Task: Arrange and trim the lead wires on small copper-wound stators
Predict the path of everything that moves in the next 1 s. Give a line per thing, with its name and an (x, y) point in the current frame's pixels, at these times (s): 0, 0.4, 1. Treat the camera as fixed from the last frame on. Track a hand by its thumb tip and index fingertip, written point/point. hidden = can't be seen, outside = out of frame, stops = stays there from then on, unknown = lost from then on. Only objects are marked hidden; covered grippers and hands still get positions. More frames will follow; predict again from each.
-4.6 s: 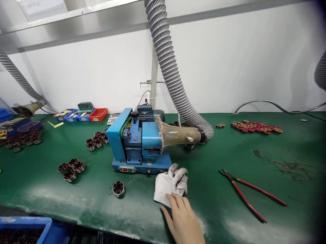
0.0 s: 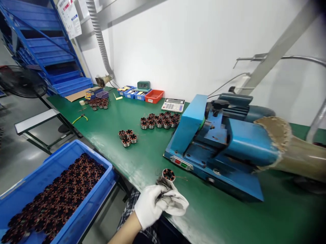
stained white work glove: (173, 199) (171, 195) (185, 193)
left hand: (168, 199)/(169, 197) (162, 191)/(168, 185) (172, 193)/(177, 189)

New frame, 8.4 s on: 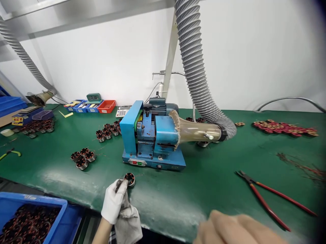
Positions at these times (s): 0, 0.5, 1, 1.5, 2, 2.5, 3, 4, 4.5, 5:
small copper-wound stator: (129, 180) (129, 180) (129, 180) (129, 180) (129, 180) (129, 180) (137, 193) (138, 199) stops
stained white work glove: (127, 219) (127, 192) (125, 191) (142, 205) (160, 192) hidden hidden hidden hidden hidden
left hand: (126, 182)/(127, 185) (118, 167)/(111, 158) (121, 208)/(128, 203) (143, 231)/(150, 224) unknown

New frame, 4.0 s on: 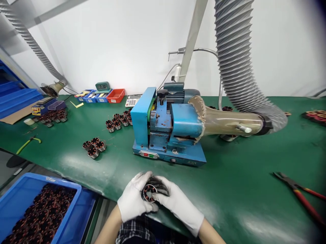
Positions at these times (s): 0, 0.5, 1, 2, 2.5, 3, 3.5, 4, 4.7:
small copper-wound stator: (150, 193) (150, 194) (150, 195) (151, 194) (150, 200) (150, 203) (153, 198) (153, 197) (155, 200)
left hand: (153, 207)/(150, 173) (157, 206)/(153, 186) (154, 204)/(155, 185) (154, 206)/(151, 182) (155, 217)/(154, 188) (155, 215)/(153, 189) (152, 204)/(154, 181) (151, 204)/(153, 179) (157, 208)/(154, 185)
right hand: (152, 193)/(148, 178) (168, 177)/(162, 169) (149, 168)/(149, 176) (168, 176)/(165, 175) (165, 207)/(155, 198) (163, 201)/(161, 207) (165, 189)/(165, 197) (164, 189)/(163, 191) (164, 187)/(164, 197)

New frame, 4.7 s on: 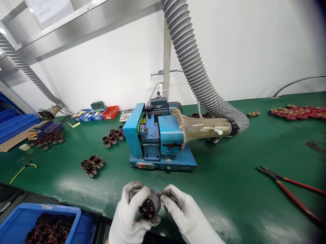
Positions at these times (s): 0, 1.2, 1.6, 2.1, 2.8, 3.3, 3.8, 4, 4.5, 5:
small copper-wound stator: (149, 205) (151, 207) (145, 205) (151, 206) (152, 207) (151, 207) (150, 203) (150, 213) (151, 207) (149, 210)
left hand: (156, 217)/(149, 193) (149, 214)/(146, 187) (144, 207)/(138, 191) (154, 217)/(153, 194) (156, 219)/(154, 196) (156, 220)/(154, 195) (147, 216)/(153, 214) (156, 218)/(150, 193) (151, 219)/(147, 187) (152, 218)/(151, 198)
right hand: (159, 195)/(161, 205) (161, 195)/(160, 205) (154, 196)/(154, 205) (173, 205)/(171, 210) (163, 202)/(167, 213) (164, 210)/(157, 205) (161, 202)/(167, 216) (162, 201)/(167, 215) (162, 199)/(168, 211) (160, 200)/(166, 214)

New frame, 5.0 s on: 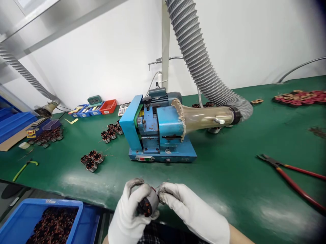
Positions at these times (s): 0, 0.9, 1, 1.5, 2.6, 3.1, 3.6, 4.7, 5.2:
small copper-wound stator: (148, 203) (146, 197) (144, 196) (150, 196) (155, 196) (162, 208) (162, 208) (143, 193) (153, 196)
red-handled cutting pliers: (283, 169) (283, 169) (283, 169) (283, 169) hidden (188, 232) (193, 224) (202, 208) hidden
left hand: (152, 210)/(150, 191) (149, 203)/(148, 186) (146, 204)/(138, 182) (154, 204)/(154, 177) (157, 196)/(160, 195) (163, 207)/(165, 206) (162, 208)/(163, 208) (148, 234)/(143, 197) (156, 201)/(161, 199)
right hand: (159, 192)/(164, 205) (171, 188)/(170, 193) (171, 181)/(170, 185) (156, 195)/(150, 192) unknown

